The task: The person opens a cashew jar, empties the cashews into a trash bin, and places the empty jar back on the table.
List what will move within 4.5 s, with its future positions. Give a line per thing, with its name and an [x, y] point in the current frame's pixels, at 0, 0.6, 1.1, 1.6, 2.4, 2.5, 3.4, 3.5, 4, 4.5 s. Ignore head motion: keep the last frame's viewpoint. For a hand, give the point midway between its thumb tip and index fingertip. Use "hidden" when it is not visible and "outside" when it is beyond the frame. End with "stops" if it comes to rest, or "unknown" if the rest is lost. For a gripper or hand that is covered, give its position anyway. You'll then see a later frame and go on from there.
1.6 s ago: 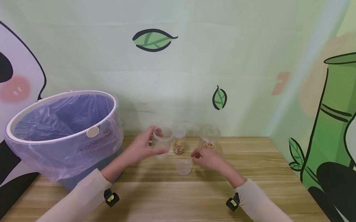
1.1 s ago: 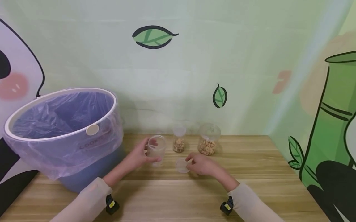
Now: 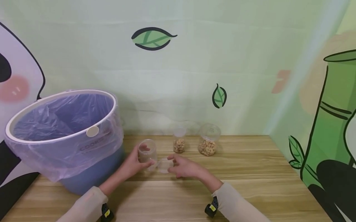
narrow clear cashew jar: [179, 141] [179, 141] [179, 141] [179, 141] [181, 142] [181, 142] [181, 144] [183, 146] [185, 148] [185, 153]
smaller clear plastic lid: [180, 131] [180, 131] [180, 131] [180, 131] hidden hidden [180, 133] [182, 135] [184, 138] hidden
left hand: [151, 150] [153, 137] [173, 142] [175, 134] [182, 138] [182, 138] [183, 144] [185, 145] stops
right hand: [167, 160] [175, 147] [186, 125] [178, 124] [174, 131] [174, 131] [176, 135] [178, 136] [172, 128] [175, 134]

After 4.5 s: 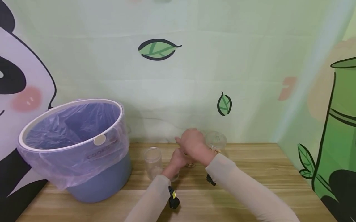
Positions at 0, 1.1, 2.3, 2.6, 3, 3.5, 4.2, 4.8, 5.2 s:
smaller clear plastic lid: hidden hidden [188, 144] [188, 144] [187, 145] [188, 144] [193, 137] [201, 158] [201, 175]
right hand: [180, 141] [178, 135] [181, 145] [182, 146] [179, 137] [181, 143] [188, 138] [197, 157] [200, 173]

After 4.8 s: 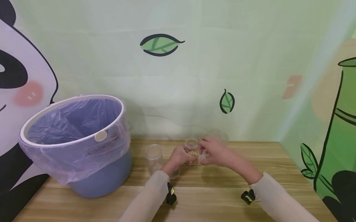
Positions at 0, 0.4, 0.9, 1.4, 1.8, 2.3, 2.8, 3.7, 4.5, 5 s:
narrow clear cashew jar: [191, 152] [191, 152] [191, 152] [192, 151] [192, 144] [189, 144] [184, 147] [152, 142] [141, 131] [126, 117]
smaller clear plastic lid: [203, 157] [203, 174] [204, 175] stops
left hand: [193, 152] [193, 152] [194, 152] [194, 150] [196, 143] [195, 143] [191, 142] [160, 142] [150, 134] [138, 122]
right hand: [198, 155] [201, 171] [198, 171] [198, 171] [198, 171] [198, 162] [193, 150] [176, 140] [165, 138] [158, 138]

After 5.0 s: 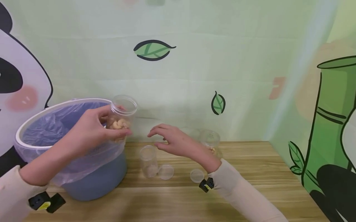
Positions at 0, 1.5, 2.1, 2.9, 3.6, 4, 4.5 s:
narrow clear cashew jar: [120, 118] [97, 91] [96, 88] [84, 86] [84, 90] [84, 90] hidden
left hand: [132, 123] [111, 99] [109, 97] [95, 96] stops
right hand: [152, 138] [121, 116] [118, 118] stops

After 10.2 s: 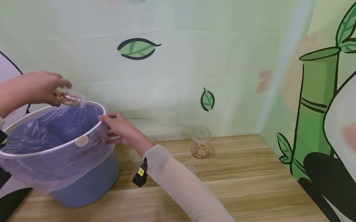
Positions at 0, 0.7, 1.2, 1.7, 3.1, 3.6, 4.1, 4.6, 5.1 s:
narrow clear cashew jar: [68, 97] [76, 100] [62, 105] [64, 107] [66, 106] [79, 107] [80, 107] [80, 106] [77, 101]
left hand: [71, 99] [79, 100] [64, 104] [64, 105] [67, 104] [79, 105] [82, 104] stops

